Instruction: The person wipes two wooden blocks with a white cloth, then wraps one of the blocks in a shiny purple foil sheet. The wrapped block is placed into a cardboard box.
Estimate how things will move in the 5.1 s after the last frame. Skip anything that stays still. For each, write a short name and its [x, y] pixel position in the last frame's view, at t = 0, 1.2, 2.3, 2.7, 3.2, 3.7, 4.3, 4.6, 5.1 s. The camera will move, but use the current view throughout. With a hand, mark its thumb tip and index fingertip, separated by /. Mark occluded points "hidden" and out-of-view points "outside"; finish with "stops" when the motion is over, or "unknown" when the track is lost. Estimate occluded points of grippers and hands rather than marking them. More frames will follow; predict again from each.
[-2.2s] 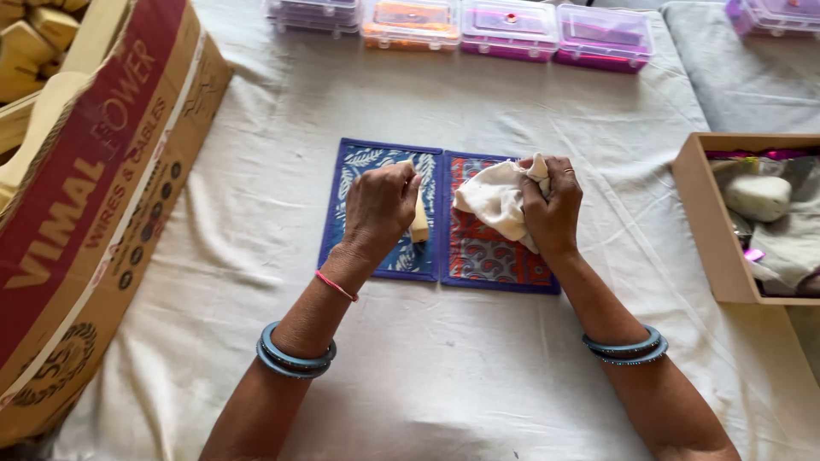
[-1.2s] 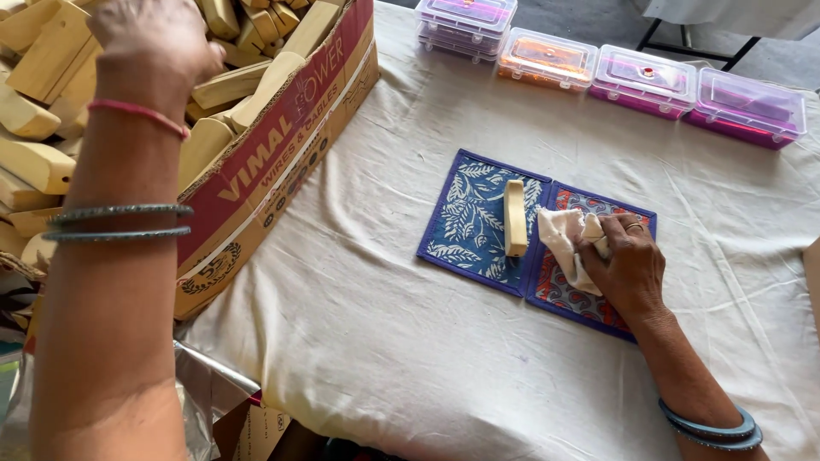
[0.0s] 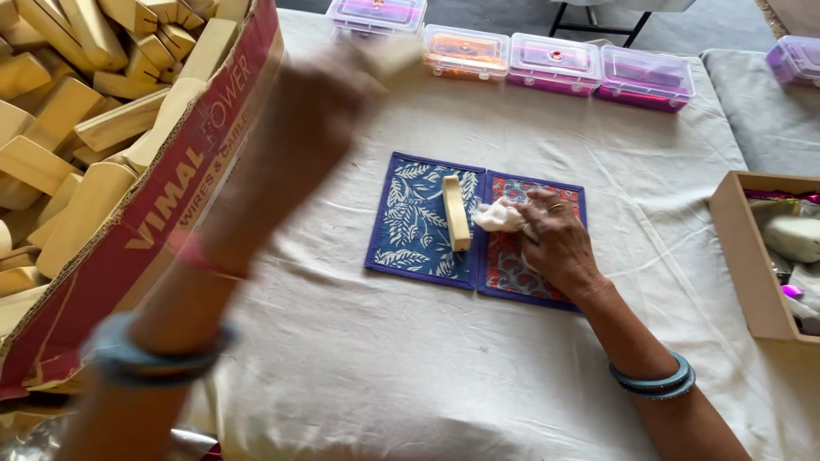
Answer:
pale wooden block: [391, 58] [529, 227] [519, 224] [500, 227] [500, 221] [508, 222] [515, 210] [508, 220] [519, 209]
white wiping cloth: [500, 218] [559, 187] [488, 243] [496, 224] [525, 210] [530, 208] [497, 230] [539, 217] [501, 220]
left hand: [383, 111]/[376, 110] [509, 229]/[509, 218] [484, 245]/[490, 190] [489, 251]/[492, 192] [504, 226]/[489, 196] [498, 248]/[499, 218] [492, 247]/[492, 212] [484, 243]/[494, 204] [486, 246]/[493, 211]
right hand: [521, 241]/[513, 203] [571, 195]/[576, 178] [490, 249]/[488, 228] [509, 236]/[503, 208] [536, 221]/[538, 201] [537, 214]/[541, 198] [497, 246]/[494, 224] [541, 207]/[544, 200] [502, 236]/[508, 215]

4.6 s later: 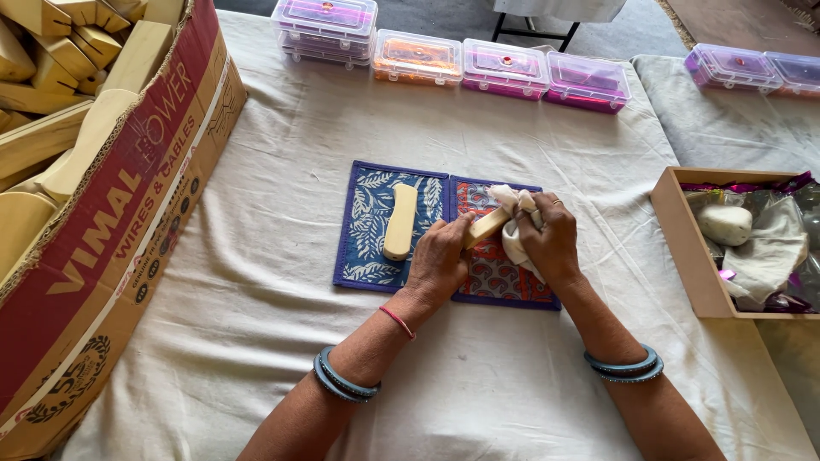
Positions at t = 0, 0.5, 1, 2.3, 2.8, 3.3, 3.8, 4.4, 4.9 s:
pale wooden block: [487, 225] [497, 214] [484, 226] [478, 226] [479, 227] [473, 233] [469, 243] [461, 231] [474, 247]
white wiping cloth: [516, 222] [481, 227] [508, 217] [497, 220] [497, 218] [486, 227] [492, 240] [469, 259] [497, 227]
left hand: [463, 250]/[473, 211] [466, 253]/[471, 217] [473, 253]/[474, 212] [471, 250]/[469, 211] [481, 247]/[474, 210] [487, 243]/[478, 212] [470, 218]/[474, 214] [445, 207]/[469, 216] [476, 223]/[485, 201]
right hand: [518, 211]/[520, 204] [483, 243]/[488, 222] [508, 213]/[515, 205] [498, 226]/[505, 214] [506, 216]/[512, 211] [496, 236]/[489, 209] [488, 255]/[488, 223] [472, 267]/[475, 239] [496, 238]/[495, 217]

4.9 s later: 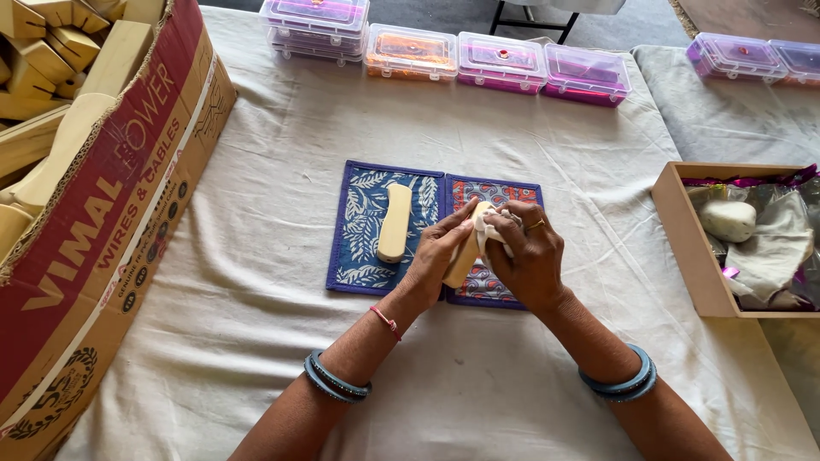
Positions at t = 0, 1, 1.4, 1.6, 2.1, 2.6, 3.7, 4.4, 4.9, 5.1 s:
pale wooden block: [468, 247] [458, 240] [461, 233] [460, 231] [466, 251] [465, 255] [465, 242] [457, 226] [468, 224] [466, 224]
white wiping cloth: [489, 228] [497, 241] [464, 261] [441, 291] [478, 246] [479, 243] [462, 257] [436, 293] [455, 272] [455, 270]
left hand: [469, 223]/[478, 200] [450, 205]/[465, 201] [440, 208]/[471, 203] [446, 213]/[464, 204] [463, 215]/[485, 219] [466, 226]/[487, 226] [459, 214]/[480, 226] [444, 206]/[468, 217] [450, 208]/[481, 218] [441, 206]/[478, 216]
right hand: [488, 238]/[487, 217] [503, 243]/[500, 224] [470, 261]/[470, 240] [442, 303]/[439, 288] [485, 250]/[483, 229] [478, 255]/[479, 233] [463, 259]/[461, 244] [442, 299]/[439, 284] [462, 268]/[457, 253] [459, 270]/[454, 253]

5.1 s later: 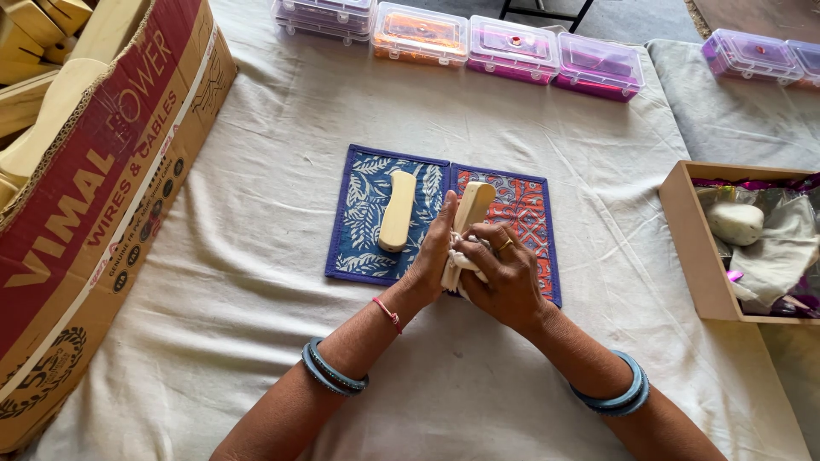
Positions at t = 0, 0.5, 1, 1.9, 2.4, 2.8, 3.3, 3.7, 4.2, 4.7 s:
pale wooden block: [471, 215] [470, 213] [467, 208] [469, 208] [469, 208] [472, 207] [479, 216] [485, 243] [465, 223] [468, 253]
white wiping cloth: [459, 261] [461, 269] [457, 264] [449, 268] [450, 267] [461, 257] [453, 263] [523, 203] [466, 260] [511, 219]
left hand: [447, 196]/[483, 208] [456, 200]/[480, 204] [454, 202]/[474, 207] [463, 206]/[477, 211] [466, 207]/[475, 212] [455, 204]/[476, 205] [437, 193]/[486, 199] [488, 222]/[500, 228] [441, 201]/[475, 219] [474, 214]/[484, 228]
right hand: [463, 262]/[458, 244] [464, 264]/[458, 243] [463, 264]/[457, 240] [453, 269]/[452, 249] [453, 269]/[452, 249] [463, 266]/[460, 242] [452, 276]/[456, 260] [527, 203]/[535, 191] [471, 262]/[470, 249] [522, 211]/[522, 200]

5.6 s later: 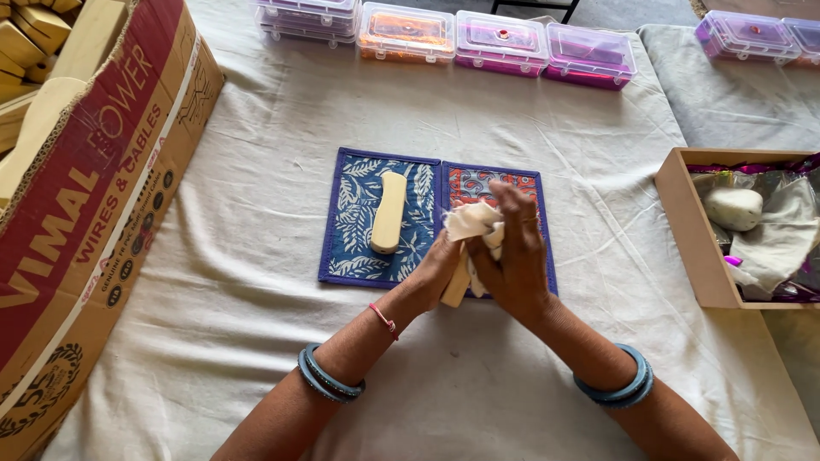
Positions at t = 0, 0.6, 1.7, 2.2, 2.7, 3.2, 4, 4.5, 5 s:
pale wooden block: [460, 269] [484, 238] [466, 246] [457, 209] [475, 236] [450, 212] [474, 242] [486, 253] [487, 252]
white wiping cloth: [477, 227] [513, 211] [487, 218] [439, 262] [492, 200] [441, 244] [481, 234] [510, 212] [505, 211]
left hand: [456, 220]/[482, 208] [475, 215]/[499, 232] [461, 216]/[483, 220] [422, 194]/[465, 203] [471, 213]/[490, 218] [434, 202]/[453, 212] [468, 219]/[494, 230] [505, 249]/[491, 240] [505, 247]/[488, 240]
right hand: [470, 234]/[489, 191] [517, 198]/[514, 188] [493, 221]/[486, 192] [443, 276]/[433, 248] [507, 207]/[502, 171] [451, 254]/[460, 211] [468, 229]/[490, 177] [500, 196]/[505, 209] [491, 201]/[500, 213]

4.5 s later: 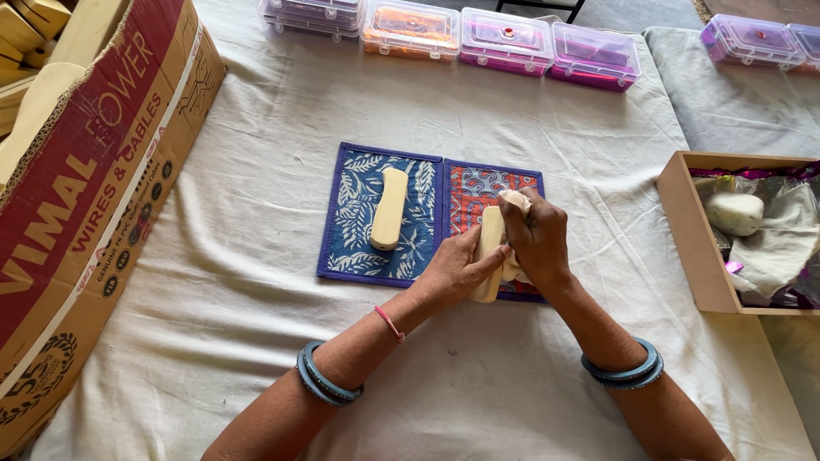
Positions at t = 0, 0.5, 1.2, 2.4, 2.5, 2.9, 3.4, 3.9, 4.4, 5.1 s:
pale wooden block: [489, 252] [490, 251] [487, 253] [443, 202] [447, 204] [505, 227] [487, 215] [484, 233] [484, 218] [482, 217]
white wiping cloth: [514, 211] [510, 210] [508, 213] [469, 279] [483, 273] [547, 231] [504, 247] [515, 241] [545, 230] [534, 226]
left hand: [508, 249]/[494, 239] [508, 246]/[491, 239] [504, 245]/[496, 238] [441, 196]/[432, 184] [448, 197]/[424, 166] [498, 228]/[503, 224] [481, 223]/[487, 206] [493, 249]/[475, 188] [496, 228]/[471, 181] [409, 224]/[384, 189]
right hand: [505, 195]/[509, 208] [496, 200]/[504, 213] [495, 202]/[496, 209] [458, 249]/[455, 222] [471, 241]/[462, 221] [548, 191]/[538, 202] [494, 220]/[505, 190] [502, 209]/[507, 189] [552, 185]/[546, 190] [530, 193]/[540, 179]

